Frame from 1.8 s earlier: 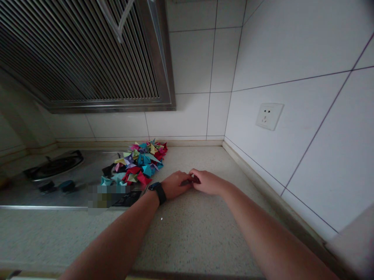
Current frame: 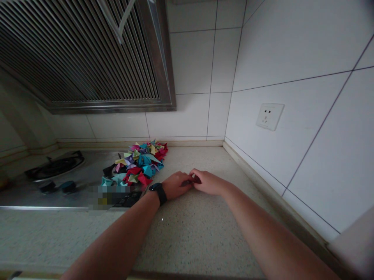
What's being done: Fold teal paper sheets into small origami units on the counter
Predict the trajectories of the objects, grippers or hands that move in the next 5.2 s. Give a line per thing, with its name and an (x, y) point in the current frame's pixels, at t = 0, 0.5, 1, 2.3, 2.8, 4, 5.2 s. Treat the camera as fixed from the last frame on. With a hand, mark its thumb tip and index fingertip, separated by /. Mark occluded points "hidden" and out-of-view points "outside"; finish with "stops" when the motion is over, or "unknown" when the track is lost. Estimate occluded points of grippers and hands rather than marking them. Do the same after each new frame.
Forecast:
left hand: (192, 186)/(197, 183) (192, 186)/(196, 183) (192, 186)/(197, 183) (185, 185)/(190, 180) (187, 188)/(192, 184) (184, 180)/(187, 174) (168, 161)/(161, 147)

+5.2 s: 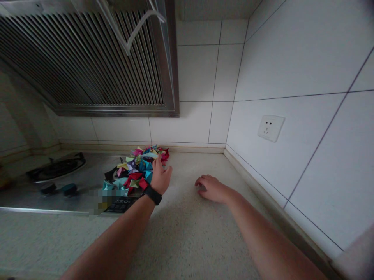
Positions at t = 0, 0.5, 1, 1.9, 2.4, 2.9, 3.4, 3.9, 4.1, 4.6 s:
folded teal paper sheet: hidden (191, 149) (202, 167) (188, 173) (189, 176) (188, 176) (190, 180) stops
left hand: (170, 167)/(164, 154) (183, 172)/(186, 168) (186, 178)/(189, 177) (183, 172)/(181, 169) (185, 175)/(184, 171) (185, 174)/(183, 169) (186, 174)/(185, 174) (186, 175)/(185, 176) (186, 175)/(184, 177) (187, 177)/(187, 172)
right hand: (200, 192)/(197, 186) (202, 180)/(199, 176) (210, 164)/(208, 160) (197, 183)/(194, 176) (193, 188)/(191, 181) (192, 186)/(189, 179) (193, 184)/(192, 177) (195, 181)/(193, 173) (195, 183)/(191, 174) (194, 183)/(193, 178)

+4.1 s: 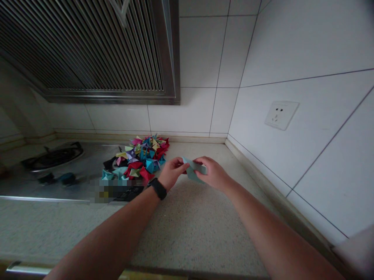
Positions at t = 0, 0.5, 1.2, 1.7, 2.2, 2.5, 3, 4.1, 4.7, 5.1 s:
folded teal paper sheet: (195, 169) (194, 170) (193, 169) (193, 171) (193, 167) (190, 167) (188, 167) (192, 176) (191, 170) (190, 167)
right hand: (197, 172)/(194, 164) (197, 173)/(196, 167) (196, 171)/(197, 170) (196, 172)/(197, 171) (196, 170)/(194, 165) (193, 176)/(189, 165) (192, 175)/(188, 166) (195, 171)/(198, 177) (198, 168)/(197, 169) (198, 168)/(197, 169)

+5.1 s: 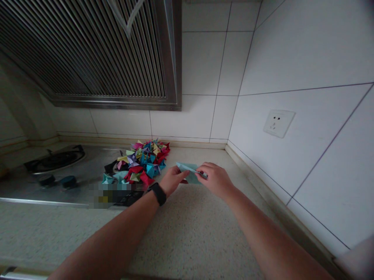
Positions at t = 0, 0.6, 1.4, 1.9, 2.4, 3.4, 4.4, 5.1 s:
folded teal paper sheet: (191, 173) (191, 174) (198, 169) (202, 168) (215, 161) (236, 183) (228, 182) (229, 178)
left hand: (191, 172)/(192, 172) (192, 175)/(193, 174) (190, 171)/(191, 176) (190, 174)/(189, 180) (187, 170)/(188, 176) (193, 186)/(192, 190) stops
right hand: (198, 174)/(197, 174) (198, 176)/(198, 176) (204, 171)/(203, 170) (212, 168)/(212, 166) (228, 159)/(228, 160) (241, 180)/(237, 174) (237, 182)/(228, 176) (237, 185)/(232, 181)

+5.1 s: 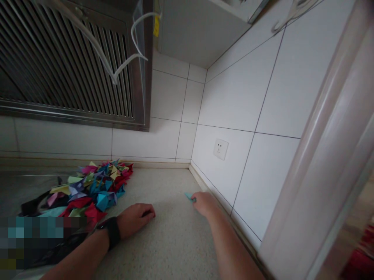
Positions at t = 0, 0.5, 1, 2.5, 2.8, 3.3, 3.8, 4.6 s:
folded teal paper sheet: (190, 197) (195, 200) (197, 203) (192, 211) (193, 211) (194, 212) (195, 216) (195, 213)
right hand: (196, 203)/(193, 199) (198, 200)/(197, 198) (200, 209)/(199, 202) (197, 216)/(193, 206) (200, 214)/(194, 206) (199, 217)/(194, 208) (198, 218)/(193, 210) (201, 212)/(198, 210)

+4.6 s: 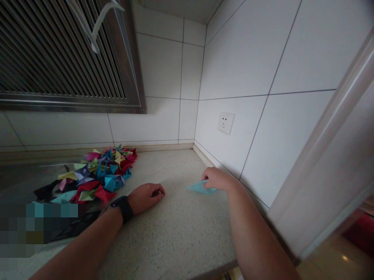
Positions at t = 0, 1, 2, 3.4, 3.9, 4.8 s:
folded teal paper sheet: (201, 187) (205, 189) (204, 190) (210, 185) stops
left hand: (164, 195)/(164, 195) (163, 195)/(164, 195) (163, 195)/(164, 196) (161, 195)/(161, 195) (159, 197)/(161, 194) (116, 179)/(114, 176)
right hand: (207, 186)/(205, 185) (212, 186)/(207, 185) (209, 187)/(207, 183) (165, 199)/(165, 196) (167, 198)/(166, 197) (170, 199)/(168, 198)

